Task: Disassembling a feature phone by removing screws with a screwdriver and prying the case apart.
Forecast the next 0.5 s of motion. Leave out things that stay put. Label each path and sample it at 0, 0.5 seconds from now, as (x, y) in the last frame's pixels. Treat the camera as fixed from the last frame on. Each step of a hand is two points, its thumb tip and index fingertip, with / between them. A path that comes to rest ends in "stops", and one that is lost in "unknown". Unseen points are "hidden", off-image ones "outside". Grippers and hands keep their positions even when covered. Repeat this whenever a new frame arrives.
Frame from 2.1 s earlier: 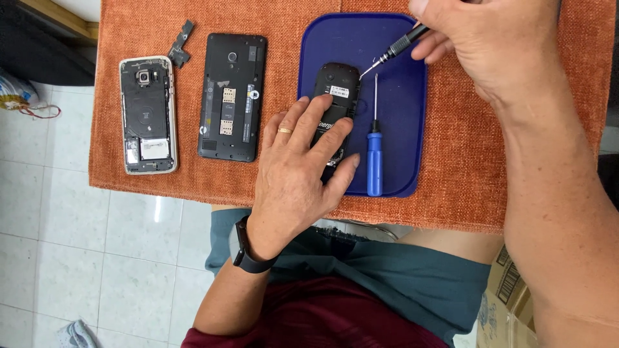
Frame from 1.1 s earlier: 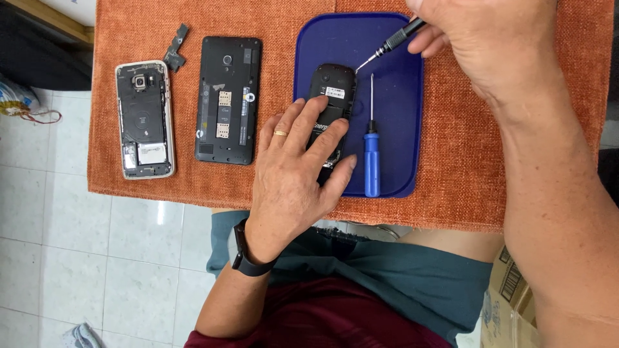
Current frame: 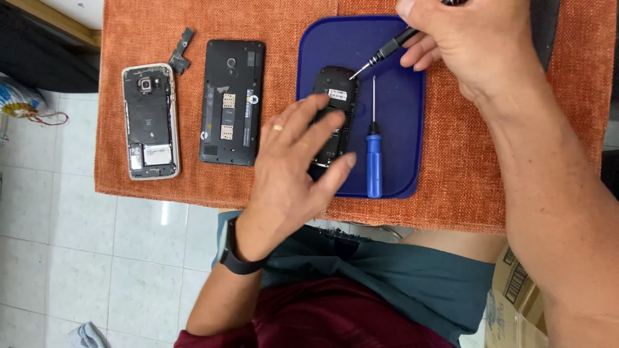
left hand: (352, 155)/(338, 114) (358, 112)/(346, 71)

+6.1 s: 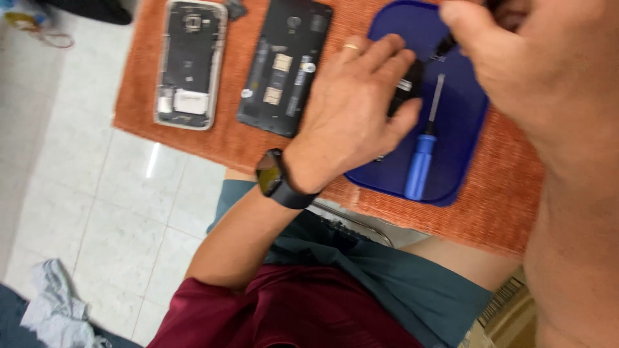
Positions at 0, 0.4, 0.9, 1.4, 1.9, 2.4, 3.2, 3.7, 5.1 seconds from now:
black precision screwdriver: (464, 29) (467, 32) (474, 30) (469, 32) (463, 28) (533, 21) (535, 21) (445, 79) (429, 89)
left hand: (416, 101)/(411, 51) (417, 100)/(410, 51) (416, 98)/(410, 51) (418, 100)/(410, 50) (420, 101)/(411, 51) (412, 113)/(407, 58) (392, 160)/(366, 106) (368, 167)/(333, 132) (369, 163)/(340, 136)
right hand: outside/(495, 19) (458, 6)/(468, 4) (458, 16)/(465, 4) (451, 20)/(462, 14) (455, 16)/(500, 33) outside outside (452, 42)/(466, 23) (424, 61)/(439, 39)

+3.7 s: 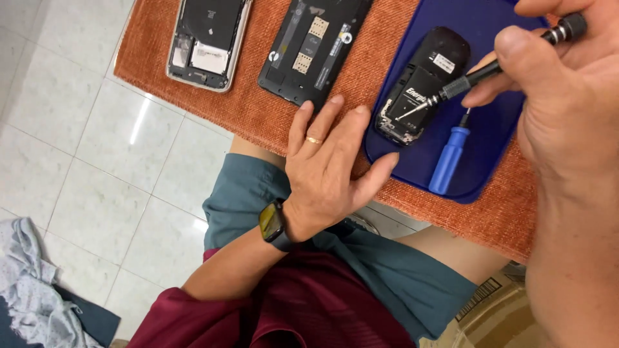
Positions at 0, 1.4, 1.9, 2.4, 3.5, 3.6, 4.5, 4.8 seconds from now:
black feature phone: (423, 87) (423, 87) (423, 87) (423, 87) (423, 87) (423, 87) (423, 87) (420, 106)
black precision screwdriver: (491, 70) (470, 79) (465, 88) (477, 95) (432, 103) (428, 114) (427, 113) (429, 125)
left hand: (397, 154)/(364, 112) (397, 149)/(372, 117) (398, 150)/(373, 117) (398, 149)/(373, 116) (383, 160)/(361, 126) (382, 163)/(358, 129) (345, 132)/(357, 116) (446, 83)/(434, 73)
right hand: (510, 29)/(528, 11) (472, 47)/(493, 25) (462, 60)/(491, 34) (471, 72)/(509, 43) (404, 100)/(420, 85) (407, 113)/(389, 77) (416, 119)/(422, 110) (417, 131)/(429, 117)

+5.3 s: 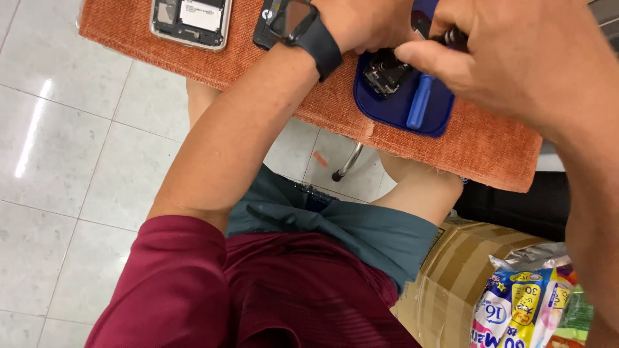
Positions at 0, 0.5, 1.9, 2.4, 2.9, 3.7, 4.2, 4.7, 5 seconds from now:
black feature phone: (395, 60) (395, 65) hidden hidden (398, 64) (394, 5) (432, 99) (431, 283) (451, 308)
black precision screwdriver: (430, 46) (430, 53) (421, 56) (416, 54) (442, 61) (478, 69) stops
black phone back cover: hidden hidden hidden hidden hidden (543, 34) (544, 128) (440, 291) (454, 325)
left hand: (420, 41)/(390, 30) (417, 56)/(383, 55) unknown
right hand: (412, 49)/(452, 39) (408, 60)/(437, 47) (401, 68)/(427, 53) (396, 66)/(402, 53) unknown

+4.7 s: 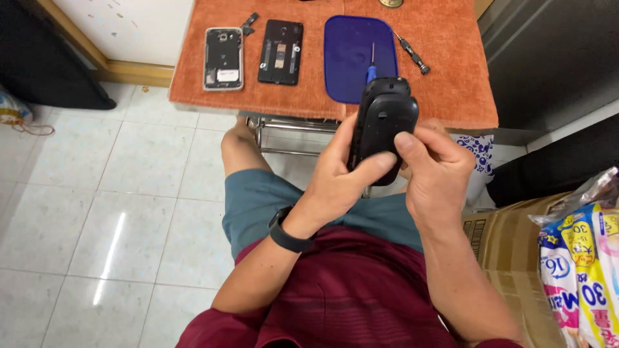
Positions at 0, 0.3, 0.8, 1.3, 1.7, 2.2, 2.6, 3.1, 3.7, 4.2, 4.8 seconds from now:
black feature phone: (375, 128) (392, 136) (414, 144) (423, 167) (425, 178) (448, 146) (409, 135) (403, 149) (414, 156) (426, 161) (410, 139)
black phone back cover: (389, 138) (399, 146) (418, 144) (424, 168) (426, 178) (449, 146) (410, 135) (404, 150) (418, 157) (426, 163) (410, 139)
left hand: (384, 151)/(380, 110) (410, 176)/(395, 116) (421, 176)/(413, 121) (418, 184)/(417, 174) (415, 192)/(415, 171) (413, 181)/(406, 185) (384, 171)/(385, 205) (384, 174)/(380, 189) (396, 170)/(390, 151) (407, 183)/(392, 192) (402, 167)/(392, 173)
right hand: (397, 134)/(402, 147) (417, 142)/(409, 143) (438, 151)/(457, 122) (433, 152)/(449, 94) (450, 148)/(423, 124) (451, 126)/(431, 111) (389, 145)/(388, 105) (425, 123)/(405, 110) (473, 126)/(438, 94) (443, 146)/(430, 139) (439, 115)/(429, 92)

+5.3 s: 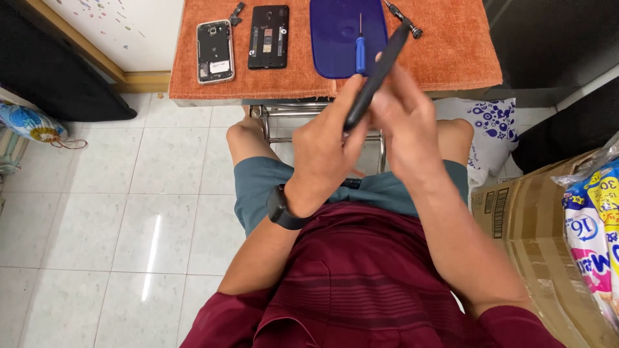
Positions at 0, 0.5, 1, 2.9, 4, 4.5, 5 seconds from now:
black feature phone: (376, 77) (346, 90) (355, 97) (171, 102) outside outside outside
black phone back cover: (379, 78) (351, 90) (360, 97) (164, 99) hidden hidden hidden
left hand: (359, 119)/(359, 79) (365, 117)/(347, 52) (376, 126)/(359, 60) (144, 85)/(170, 63) outside outside (159, 39)/(165, 40)
right hand: (375, 94)/(371, 69) (349, 132)/(358, 83) (353, 141)/(370, 87) (512, 195)/(512, 200) outside outside outside

